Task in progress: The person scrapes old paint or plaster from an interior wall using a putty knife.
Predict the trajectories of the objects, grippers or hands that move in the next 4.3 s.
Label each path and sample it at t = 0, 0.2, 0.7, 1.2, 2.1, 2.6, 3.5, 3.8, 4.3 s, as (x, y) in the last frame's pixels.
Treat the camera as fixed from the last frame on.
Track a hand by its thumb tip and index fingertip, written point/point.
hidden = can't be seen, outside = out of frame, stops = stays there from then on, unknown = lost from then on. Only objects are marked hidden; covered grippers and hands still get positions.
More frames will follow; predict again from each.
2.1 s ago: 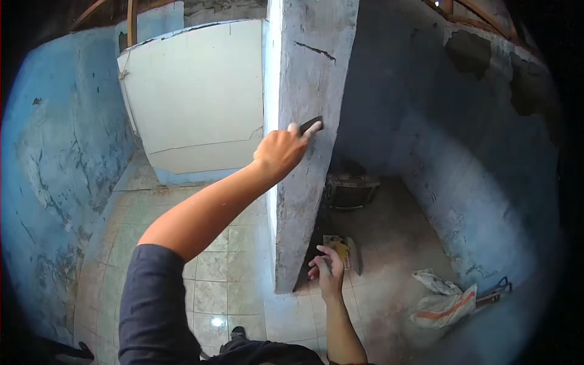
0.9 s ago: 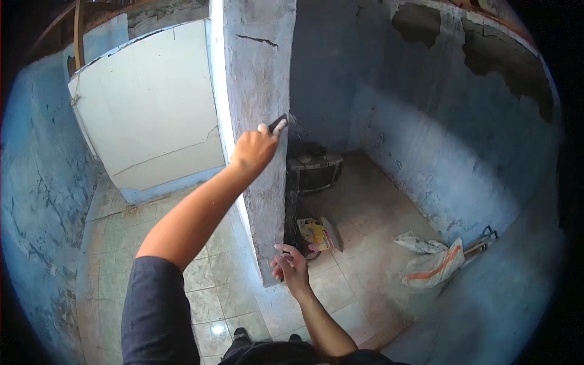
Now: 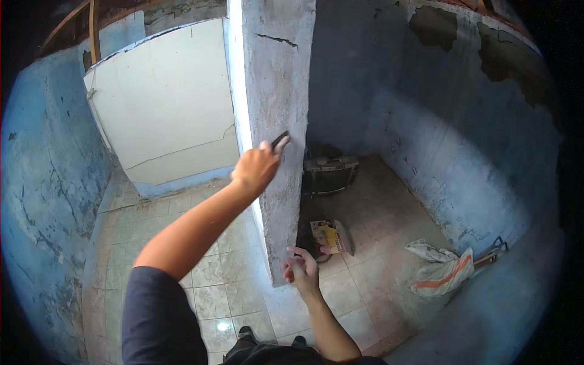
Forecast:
putty knife: (278, 141) (278, 135) (284, 140) (268, 145) (285, 185) (284, 164) (288, 159) stops
left hand: (267, 158)/(286, 134) (268, 152)/(288, 130) (274, 156)/(292, 133) (258, 162)/(275, 139) (285, 190)/(296, 196) (274, 165)/(288, 179) (285, 163)/(300, 170) (274, 165)/(290, 175) (276, 165)/(290, 163)
right hand: (288, 260)/(289, 250) (303, 258)/(302, 249) (298, 259)/(297, 250) (286, 255)/(285, 246) (280, 200)/(288, 182) (275, 177)/(285, 164) (282, 164)/(290, 156) (277, 168)/(288, 157) (284, 170)/(293, 155)

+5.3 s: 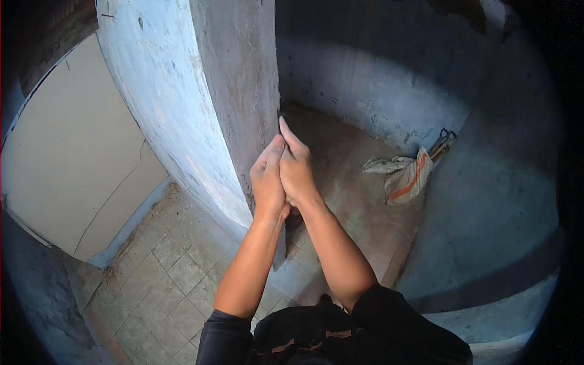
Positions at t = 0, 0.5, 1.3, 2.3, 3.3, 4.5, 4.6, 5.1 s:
putty knife: (280, 128) (270, 137) (272, 150) (281, 135) (271, 167) (268, 177) stops
left hand: (274, 150)/(282, 142) (270, 152)/(278, 143) (274, 166)/(281, 159) (276, 161)/(279, 153) (276, 190)/(275, 180) (273, 192)/(280, 191) stops
right hand: (282, 144)/(283, 120) (277, 158)/(271, 131) (277, 167)/(274, 141) (275, 156)/(282, 132) (271, 193)/(273, 163) (269, 186)/(266, 161) stops

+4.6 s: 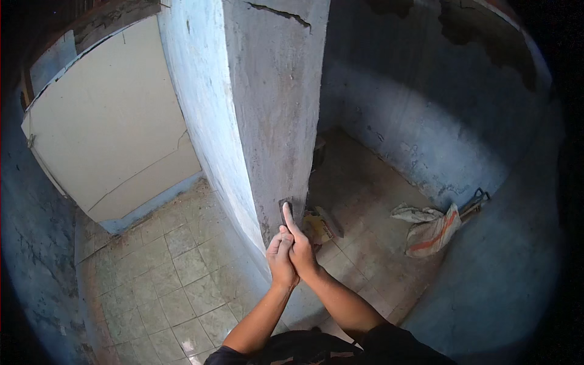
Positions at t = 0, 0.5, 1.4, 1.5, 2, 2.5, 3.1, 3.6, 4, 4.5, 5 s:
putty knife: (285, 211) (289, 210) (286, 194) (284, 212) (279, 216) (283, 220) (294, 201) (285, 200) (286, 158) (288, 135) (275, 152)
left hand: (288, 228)/(296, 229) (289, 230)/(296, 230) (288, 221)/(295, 222) (286, 232)/(293, 233) (282, 233)/(291, 234) (283, 236)/(292, 237) (290, 221)/(299, 221) (285, 220)/(295, 221) (301, 197)/(302, 185) (306, 182)/(308, 171) (290, 192)/(294, 182)
right hand: (286, 223)/(289, 198) (286, 220)/(289, 196) (284, 212)/(287, 187) (282, 226)/(284, 202) (276, 227)/(280, 203) (280, 233)/(284, 211) (289, 213)/(295, 189) (284, 214)/(288, 189) (288, 178)/(291, 145) (293, 161)/(297, 125) (281, 171)/(285, 137)

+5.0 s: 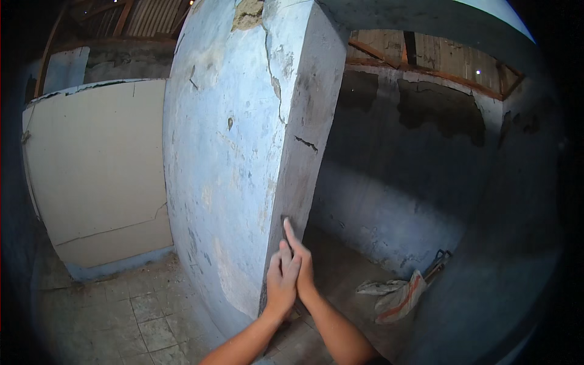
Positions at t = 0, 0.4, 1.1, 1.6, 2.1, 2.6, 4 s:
putty knife: (285, 227) (297, 198) (295, 242) (292, 255) (284, 280) (289, 265) (286, 275)
left hand: (297, 251)/(296, 247) (303, 233)/(302, 230) (297, 261)/(299, 260) (293, 271)/(297, 272) (283, 292)/(288, 294) (288, 280)/(292, 281) (289, 291)/(290, 290)
right hand: (288, 240)/(291, 218) (293, 221)/(298, 198) (292, 250)/(296, 231) (290, 263)/(295, 245) (282, 287)/(286, 270) (285, 276)/(291, 259) (283, 284)/(288, 268)

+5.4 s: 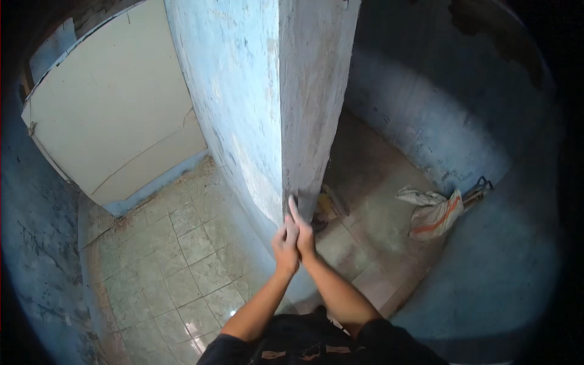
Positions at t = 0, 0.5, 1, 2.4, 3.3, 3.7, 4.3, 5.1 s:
putty knife: (291, 205) (293, 191) (289, 194) (318, 186) (304, 186) (304, 194) (292, 206) (282, 219)
left hand: (295, 222)/(300, 225) (293, 215)/(299, 216) (290, 222)/(295, 225) (309, 216)/(306, 203) (243, 234)/(247, 227) (242, 235)/(248, 228) (237, 247)/(243, 242) (227, 251)/(234, 247)
right hand: (290, 215)/(292, 196) (289, 207)/(292, 186) (286, 214)/(290, 193) (307, 198)/(317, 184) (303, 191)/(308, 177) (301, 197)/(310, 184) (292, 211)/(300, 198) (282, 222)/(289, 212)

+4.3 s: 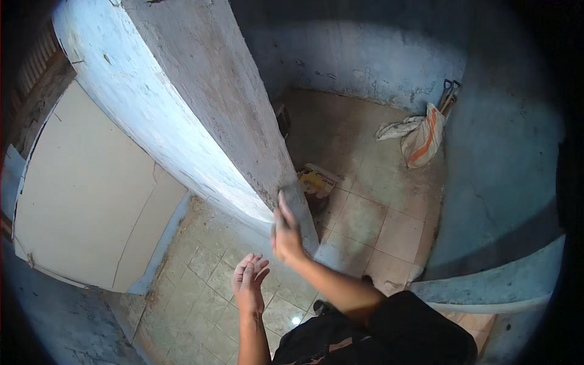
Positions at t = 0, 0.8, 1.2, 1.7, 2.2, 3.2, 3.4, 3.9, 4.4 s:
putty knife: (279, 201) (278, 217) (283, 217) (305, 211) (281, 222) (287, 205) (305, 214) (293, 209) (305, 216)
left hand: (250, 263)/(253, 256) (244, 271)/(249, 265) (245, 270)/(250, 265) (249, 265)/(254, 260) (248, 266)/(254, 262) (267, 256)/(271, 252) (272, 251)/(276, 248) (272, 250)/(276, 247) (275, 254)/(279, 251)
right hand: (281, 205)/(283, 190) (279, 221)/(281, 207) (285, 216)/(287, 206) (298, 215)/(294, 216) (284, 226)/(279, 225) (291, 212)/(293, 204) (299, 215)/(299, 209) (295, 211)/(300, 199) (307, 210)/(305, 211)

